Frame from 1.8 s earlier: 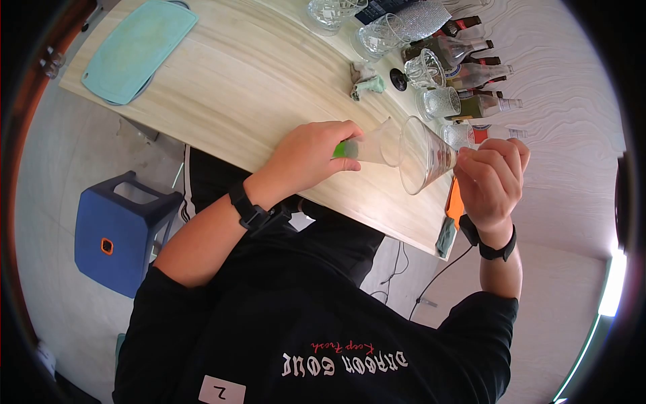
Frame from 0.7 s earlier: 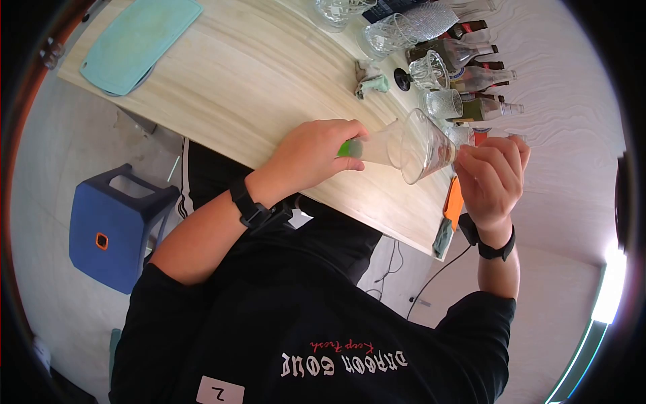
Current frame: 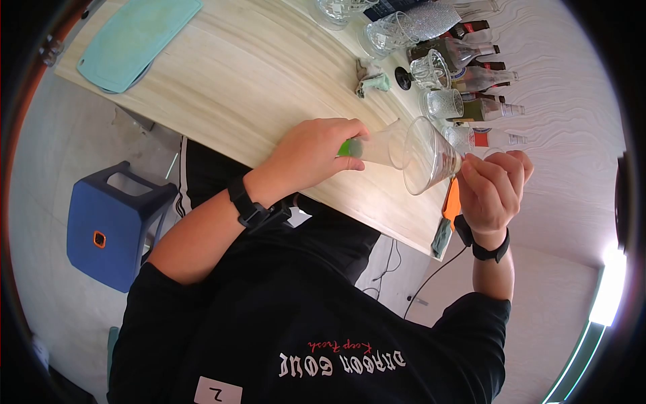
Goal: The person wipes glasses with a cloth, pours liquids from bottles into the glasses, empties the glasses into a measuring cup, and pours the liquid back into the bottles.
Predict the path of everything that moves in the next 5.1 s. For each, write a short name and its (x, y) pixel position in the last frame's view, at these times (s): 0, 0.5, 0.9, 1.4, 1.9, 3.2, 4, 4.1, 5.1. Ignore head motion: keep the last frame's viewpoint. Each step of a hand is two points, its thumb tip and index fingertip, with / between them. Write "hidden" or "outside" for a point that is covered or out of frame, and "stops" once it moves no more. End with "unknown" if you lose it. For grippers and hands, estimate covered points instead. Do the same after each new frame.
clear stemmed martini glass: (441, 159) (442, 159) (443, 160) (443, 162) (442, 163) (440, 150) (431, 143) (429, 143) (444, 157)
right hand: (461, 162)/(468, 167) (462, 163)/(469, 169) (462, 163)/(470, 169) (464, 165)/(470, 169) (463, 164)/(469, 170) (462, 155)/(468, 161) (457, 152)/(463, 143) (457, 152)/(462, 144) (469, 172)/(475, 176)

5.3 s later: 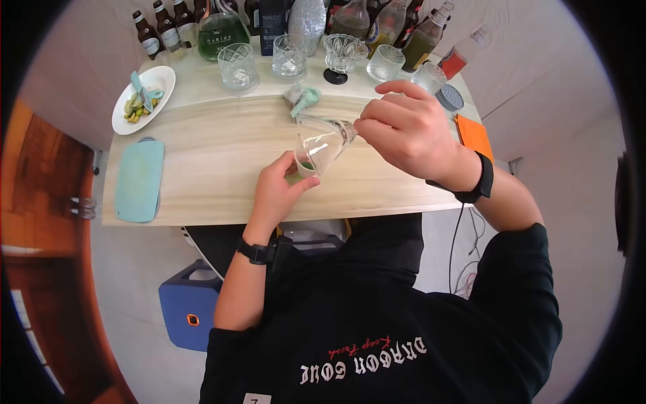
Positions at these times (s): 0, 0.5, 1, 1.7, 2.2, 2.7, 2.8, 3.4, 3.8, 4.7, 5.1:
clear stemmed martini glass: (336, 135) (349, 128) (370, 89) (383, 89) (380, 93) (378, 99) (379, 99) (375, 100) (369, 99) (376, 155) (373, 153)
clear plastic measuring cup: (304, 166) (306, 158) (241, 122) (244, 111) stops
crumpled green-gray cloth: (302, 99) (302, 99) (302, 99) (308, 99) (302, 111) (349, 81) (348, 82) (344, 91) (342, 103) (349, 135) (349, 131)
left hand: (320, 181)/(309, 159) (317, 176)/(307, 157) (255, 139)/(242, 121) (319, 112)/(309, 87) (312, 111)/(307, 101) (355, 82)/(356, 71) (354, 82)/(356, 71) (357, 94)/(352, 77) (344, 102)/(357, 86) (349, 131)/(373, 121) (364, 133)/(370, 122)
right hand: (375, 130)/(373, 128) (369, 136)/(382, 133) (369, 104)/(373, 110) (381, 100)/(384, 104) (376, 104)/(381, 106) (368, 109)/(373, 109) (367, 111)/(373, 111) (369, 111)/(377, 115) (372, 118)/(379, 119) (395, 165)/(384, 180) (393, 163)/(382, 179)

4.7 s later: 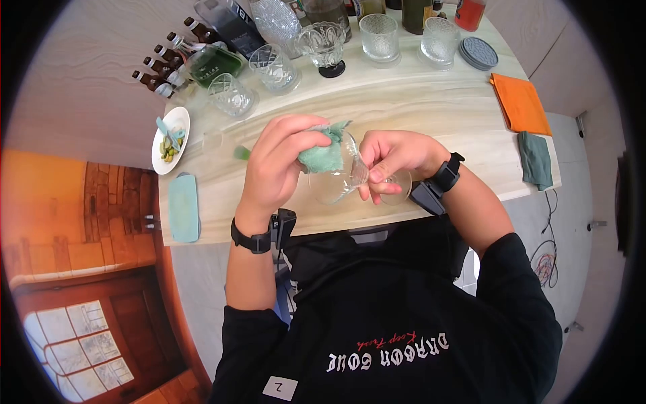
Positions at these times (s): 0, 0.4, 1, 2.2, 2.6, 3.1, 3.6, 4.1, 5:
clear stemmed martini glass: (347, 172) (344, 169) (327, 137) (335, 152) (346, 137) (341, 133) (335, 154) (343, 113) (349, 104)
crumpled green-gray cloth: (323, 149) (320, 148) (290, 142) (301, 152) (330, 188) (342, 241) (330, 145) (328, 147) (322, 113)
left hand: (309, 153)/(323, 139) (321, 153)/(323, 139) (298, 132)/(296, 124) (310, 152)/(304, 138) (324, 164)/(332, 164) (332, 210)/(346, 202) (323, 150)/(325, 139) (320, 157)/(322, 150) (328, 130)/(307, 94)
right hand: (370, 181)/(367, 196) (367, 179)/(364, 195) (345, 146)/(339, 136) (351, 157)/(344, 145) (357, 127)/(347, 118) (356, 129)/(348, 119) (353, 151)/(350, 142) (357, 132)/(365, 141) (349, 125)/(344, 125)

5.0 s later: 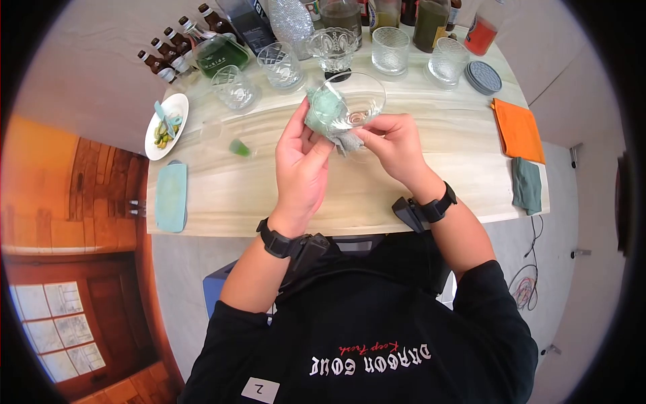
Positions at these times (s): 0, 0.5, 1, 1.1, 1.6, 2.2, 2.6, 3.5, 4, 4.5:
clear stemmed martini glass: (355, 111) (344, 108) (360, 119) (361, 125) (350, 151) (370, 176) (322, 181) (169, 124) (191, 93) (189, 96)
crumpled green-gray cloth: (328, 116) (345, 131) (344, 138) (340, 138) (309, 127) (326, 146) stops
left hand: (332, 134)/(315, 96) (357, 137)/(324, 122) (353, 150)/(326, 120) (349, 149)/(323, 114) (303, 138)/(311, 108) (312, 154)/(305, 129) (345, 209)/(337, 167) (181, 127)/(175, 121) (204, 96)/(195, 92) (198, 112)/(193, 106)
right hand: (352, 132)/(347, 132) (361, 134)/(358, 122) (360, 135)/(354, 122) (358, 136)/(353, 127) (367, 169)/(357, 182) (372, 196)/(366, 192) (343, 191)/(337, 200) (350, 147)/(319, 152) (369, 123)/(334, 131) (373, 123)/(338, 127)

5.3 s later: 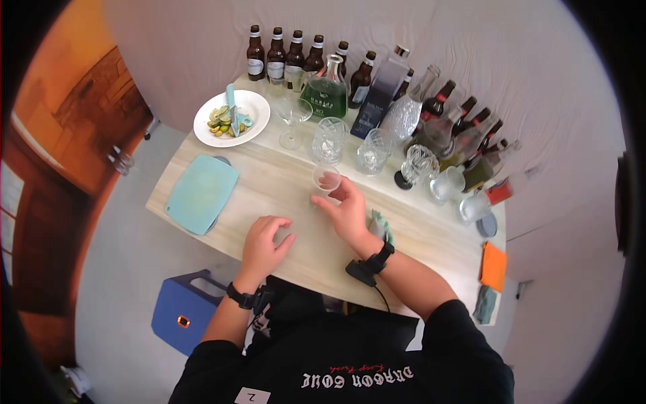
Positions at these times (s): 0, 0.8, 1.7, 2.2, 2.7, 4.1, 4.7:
clear plastic measuring cup: (326, 186) (352, 72) (352, 65) (358, 60) (342, 49) (344, 44) (344, 40)
right hand: (312, 202)/(324, 173) (345, 66)/(356, 60) (345, 59)/(351, 70) (360, 71)/(353, 59) (331, 40)/(346, 48) (335, 35)/(352, 45) (335, 33)/(347, 37)

